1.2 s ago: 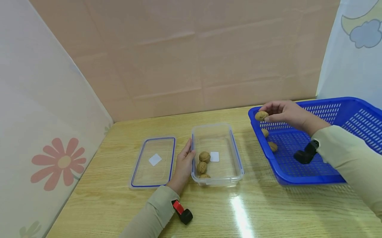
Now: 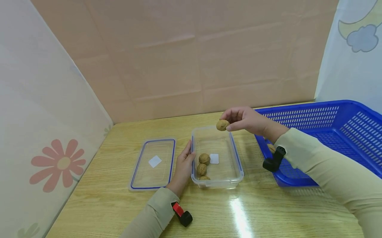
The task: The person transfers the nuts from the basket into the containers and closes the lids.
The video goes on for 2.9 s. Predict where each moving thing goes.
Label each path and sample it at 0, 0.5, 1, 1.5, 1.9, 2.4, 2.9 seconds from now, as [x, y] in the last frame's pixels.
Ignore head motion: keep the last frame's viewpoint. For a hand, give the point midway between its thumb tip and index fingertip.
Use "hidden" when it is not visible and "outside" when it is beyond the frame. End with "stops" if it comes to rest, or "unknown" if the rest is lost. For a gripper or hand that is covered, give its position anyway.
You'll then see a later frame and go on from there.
brown walnut: [223, 125] [216, 156] stops
right hand: [228, 126] [224, 127] [225, 126] [235, 120] [245, 119] [256, 122] [265, 128]

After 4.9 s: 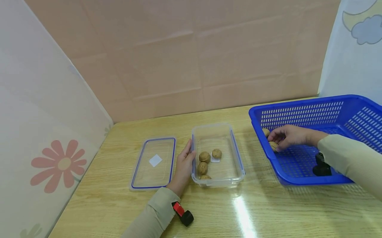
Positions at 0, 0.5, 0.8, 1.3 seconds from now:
brown walnut: [273, 145] [273, 144] [272, 138] [273, 128]
right hand: [277, 148] [277, 146] [277, 140] [279, 130]

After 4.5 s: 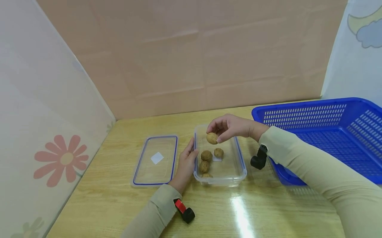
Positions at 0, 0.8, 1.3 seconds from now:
brown walnut: [213, 138] [230, 162] [230, 162]
right hand: [216, 138] [216, 134] [225, 124]

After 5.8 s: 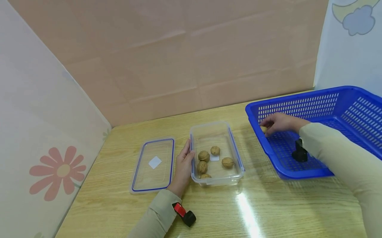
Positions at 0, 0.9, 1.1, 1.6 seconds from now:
brown walnut: [264, 130] [264, 125] [264, 120] [263, 110]
right hand: [267, 132] [268, 127] [268, 123] [267, 112]

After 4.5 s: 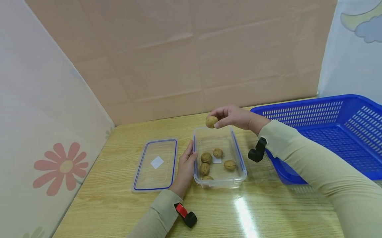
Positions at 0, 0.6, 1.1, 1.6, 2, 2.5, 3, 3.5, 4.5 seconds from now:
brown walnut: [211, 122] [209, 132] [211, 141] stops
right hand: [214, 124] [212, 133] [212, 129] [212, 128] [209, 126] [195, 123] [179, 127] [168, 136] [177, 155]

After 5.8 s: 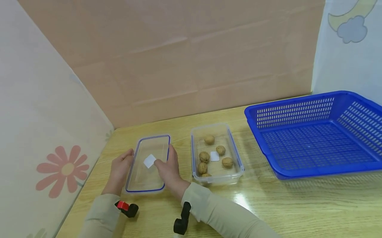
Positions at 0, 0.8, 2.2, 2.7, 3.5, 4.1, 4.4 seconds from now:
clear plastic lid with blue seal: [149, 163] [156, 144] [203, 124] [206, 123] [201, 117] [201, 113] [198, 113]
left hand: [131, 153] [130, 137] [180, 122] [183, 116] [182, 116] [180, 116] [173, 124]
right hand: [166, 153] [176, 134] [228, 109] [231, 109] stops

